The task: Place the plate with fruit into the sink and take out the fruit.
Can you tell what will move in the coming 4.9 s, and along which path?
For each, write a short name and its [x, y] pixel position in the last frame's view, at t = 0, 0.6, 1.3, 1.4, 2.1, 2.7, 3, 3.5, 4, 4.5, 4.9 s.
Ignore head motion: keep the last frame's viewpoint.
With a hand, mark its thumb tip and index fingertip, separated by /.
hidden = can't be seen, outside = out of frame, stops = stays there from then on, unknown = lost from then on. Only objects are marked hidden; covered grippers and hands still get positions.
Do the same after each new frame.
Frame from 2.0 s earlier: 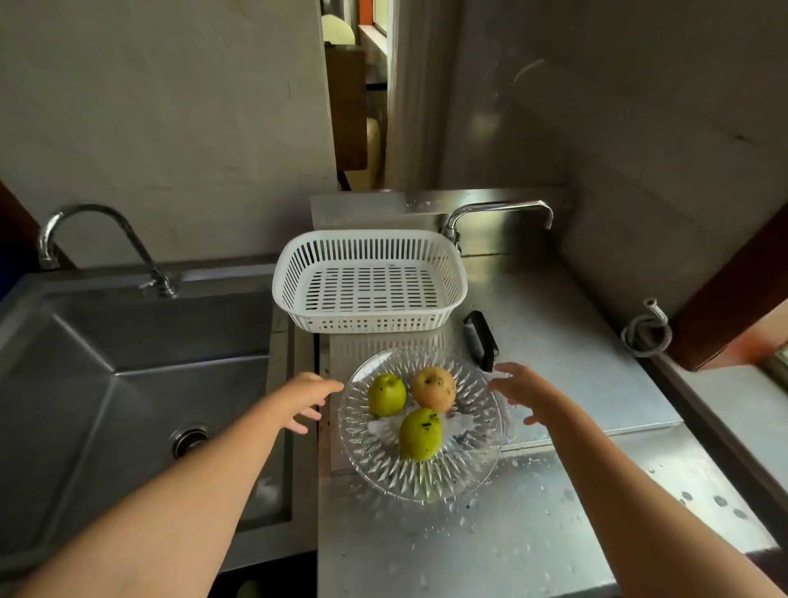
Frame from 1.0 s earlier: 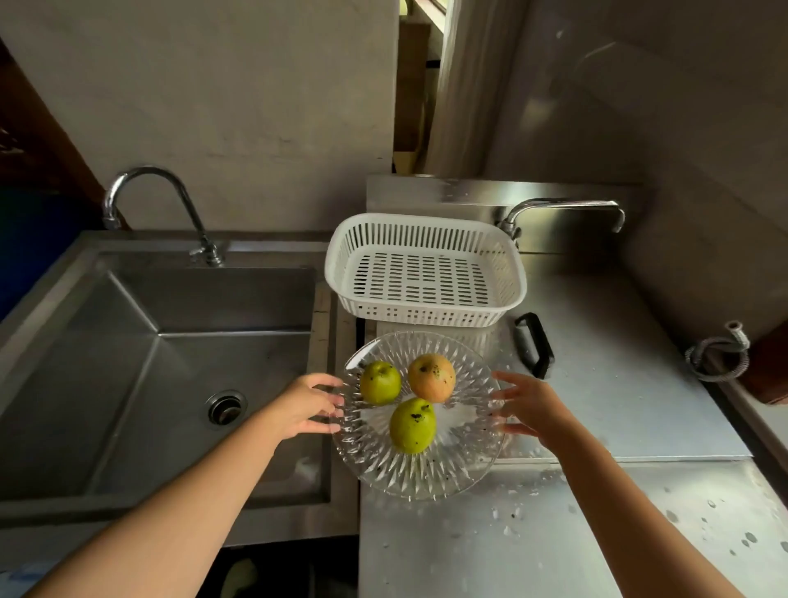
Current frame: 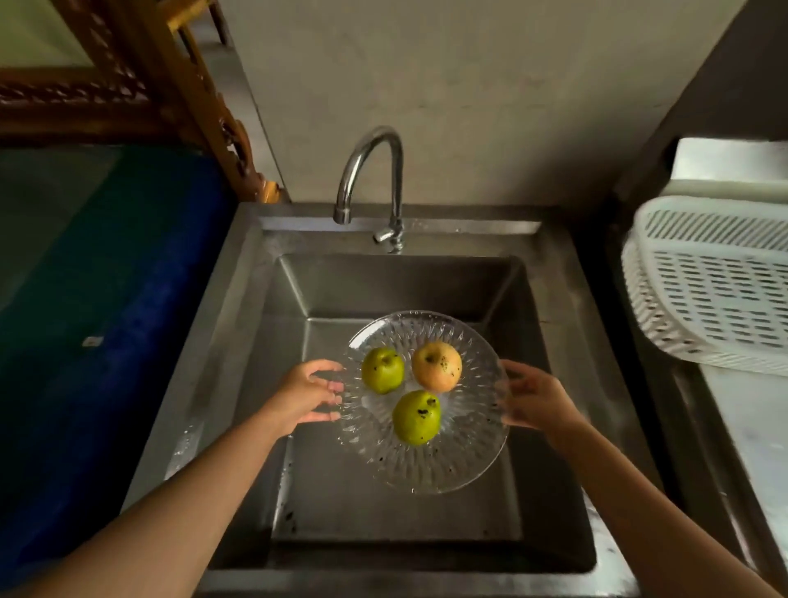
clear patterned glass plate: [422, 402] [392, 399] stops
small green pear: [383, 370] [383, 370] [383, 370] [383, 370] [345, 342] [333, 338] stops
large green pear: [417, 417] [417, 417] [417, 417] [417, 417] [417, 417] [417, 417] [417, 417] [383, 402] [333, 358] stops
yellow-red apple: [436, 366] [436, 366] [436, 366] [436, 366] [367, 334] [356, 331] stops
left hand: [332, 402]/[343, 370] [336, 405]/[341, 389] [342, 411]/[336, 391] [349, 404]/[341, 377] [346, 351]/[339, 337] [335, 346]/[308, 329] [377, 416]/[376, 383] [375, 410]/[370, 388] [329, 366]/[321, 352] [342, 393]/[332, 386] [345, 412]/[347, 396]
right hand: [502, 412]/[490, 368] [441, 401]/[441, 378] [438, 402]/[439, 377] [430, 396]/[429, 366] [368, 350]/[372, 325] [366, 342]/[374, 314] [408, 424]/[398, 389] [388, 413]/[384, 391] [336, 367]/[340, 348] [414, 365]/[415, 351] [432, 386]/[427, 374]

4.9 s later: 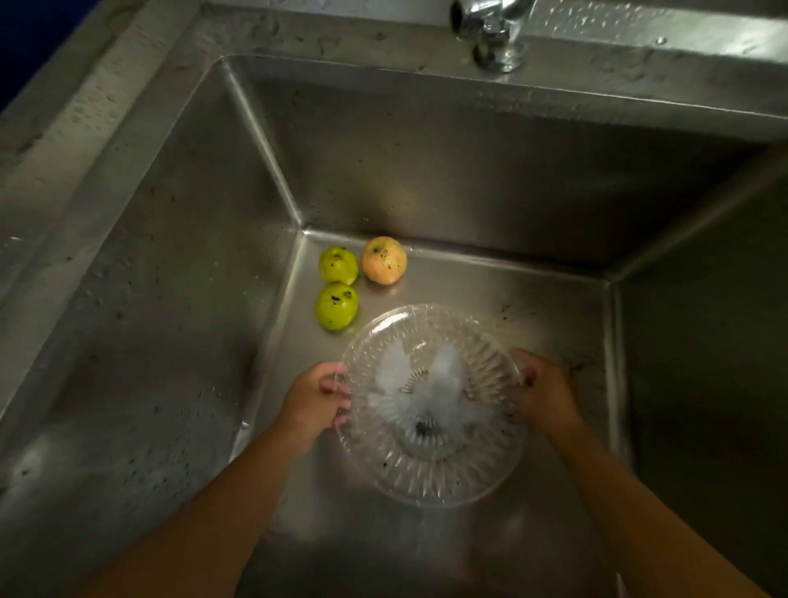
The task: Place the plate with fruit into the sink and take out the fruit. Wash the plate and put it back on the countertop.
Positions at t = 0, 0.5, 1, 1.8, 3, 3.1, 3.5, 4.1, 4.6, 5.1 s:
clear patterned glass plate: [430, 404] [407, 349] [376, 278] [361, 233] [379, 241] [372, 243] [367, 246] [393, 175] [449, 181] hidden
chrome faucet handle: [478, 17] [478, 17] outside outside outside [474, 1] [486, 16] stops
left hand: [341, 400]/[350, 371] [294, 360]/[290, 302] [233, 316]/[232, 250] [207, 124]/[227, 38] [225, 291]/[236, 242] [220, 293]/[231, 243] [213, 304]/[232, 251] [188, 248]/[182, 162] [187, 263]/[182, 189] unknown
right hand: [504, 380]/[497, 356] [548, 251]/[533, 231] [513, 4]/[481, 73] [463, 332]/[456, 302] outside [511, 10]/outside [512, 128]/[544, 96] [593, 250]/[638, 184] [703, 308]/outside unknown

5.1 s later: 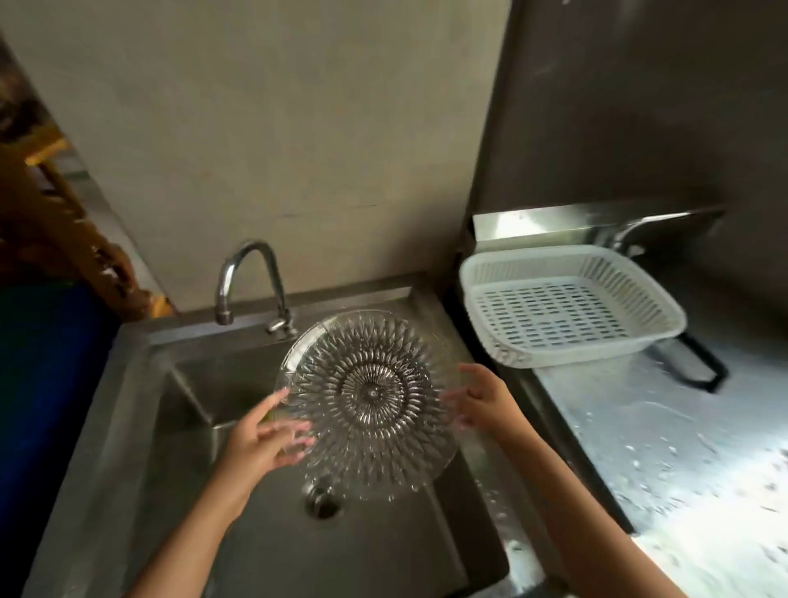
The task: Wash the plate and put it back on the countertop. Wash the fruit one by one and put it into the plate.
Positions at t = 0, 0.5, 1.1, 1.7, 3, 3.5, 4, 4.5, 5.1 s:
clear patterned glass plate: [371, 402] [580, 425] [652, 465] [659, 467] hidden hidden hidden hidden hidden
large green pear: hidden [255, 465] [255, 465] [255, 465] [255, 465] [254, 463] [262, 429] [252, 402] [250, 393]
left hand: [298, 429]/[291, 389] [500, 434]/[492, 389] [569, 462]/[554, 422] [577, 456]/[553, 421] [220, 491]/[218, 486] [244, 468]/[246, 464] [254, 431]/[255, 423] [247, 402]/[242, 402] [241, 391]/[249, 386]
right hand: [454, 400]/[448, 377] [692, 450]/[687, 417] [763, 509]/[747, 468] outside [273, 472]/[280, 451] [264, 467]/[265, 450] [272, 430]/[269, 419] [287, 336]/[284, 340] [248, 399]/[247, 380]

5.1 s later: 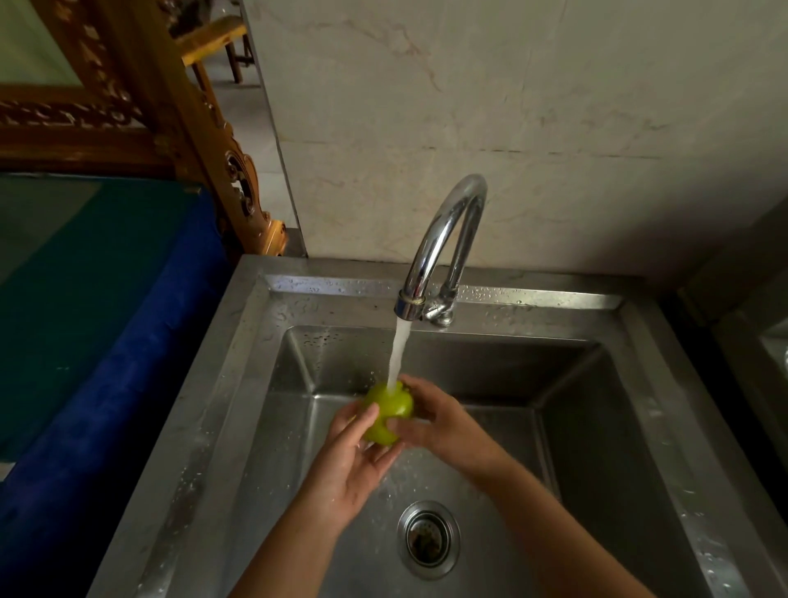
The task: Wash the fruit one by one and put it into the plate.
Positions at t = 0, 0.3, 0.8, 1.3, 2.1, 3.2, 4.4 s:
large green pear: [388, 412] [396, 409] [405, 384] [400, 384] [382, 372] [499, 422] outside
left hand: [378, 407]/[384, 395] [361, 390]/[380, 384] [380, 357]/[402, 360] [375, 343]/[401, 364] [354, 351]/[389, 376] [479, 406]/[484, 394] outside
right hand: [386, 424]/[385, 388] [398, 412]/[406, 399] [404, 392]/[402, 352] [403, 352]/[399, 370] [440, 312]/[428, 285] [514, 436]/[516, 387] outside

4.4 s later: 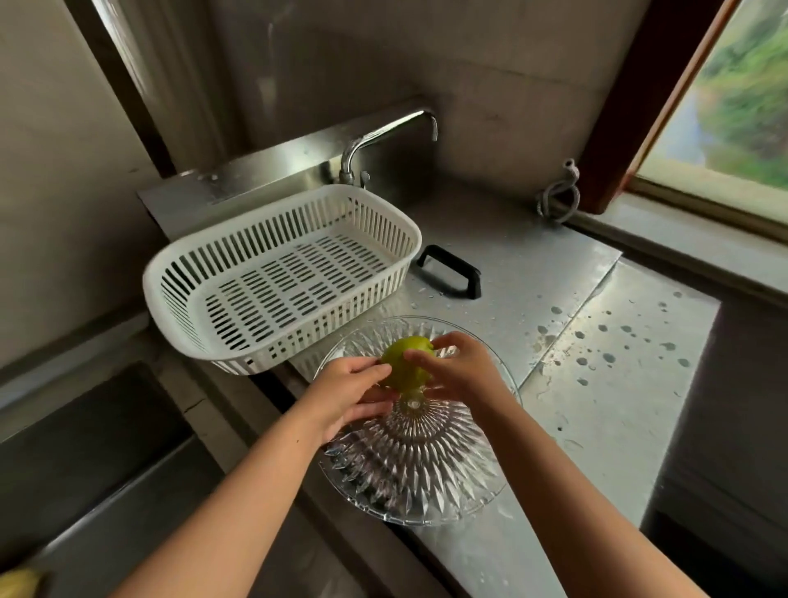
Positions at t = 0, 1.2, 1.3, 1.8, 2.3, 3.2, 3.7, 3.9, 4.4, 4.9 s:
left hand: [390, 371]/[394, 365] outside outside outside outside outside outside outside outside outside
right hand: [400, 355]/[424, 346] outside/[9, 528] outside outside outside outside outside outside outside outside

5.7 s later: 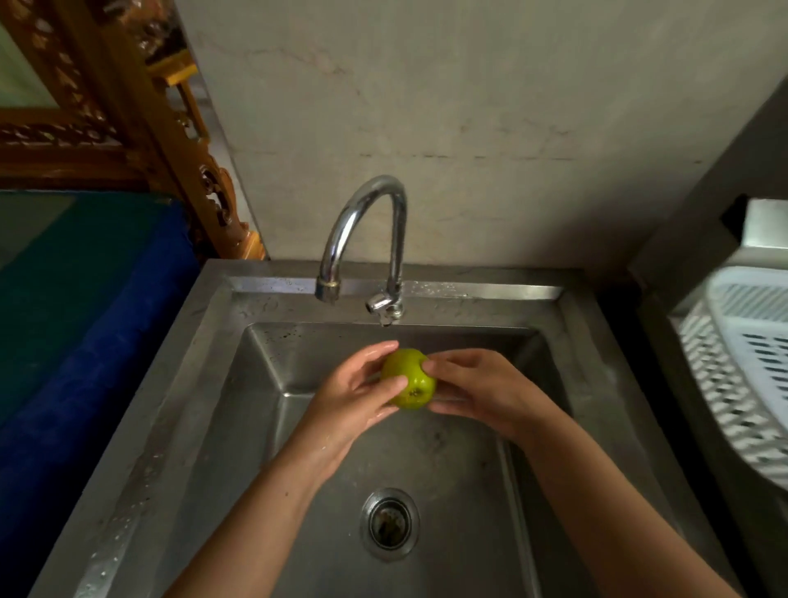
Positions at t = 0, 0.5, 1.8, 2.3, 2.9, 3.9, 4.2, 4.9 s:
small green pear: [408, 379] outside outside outside hidden hidden hidden hidden
yellow-red apple: [347, 410] [347, 410] [347, 410] [347, 410] [347, 410] [352, 400] [339, 397] [344, 383]
left hand: [404, 381]/[403, 343] outside outside outside [358, 448]/[353, 423] [346, 404]/[340, 386] [337, 400]/[336, 382] [326, 367]/[334, 354]
right hand: [421, 365]/[412, 365] outside outside outside [414, 441]/[421, 409] [378, 399]/[379, 372] [392, 321]/[382, 321] [348, 378]/[337, 352]

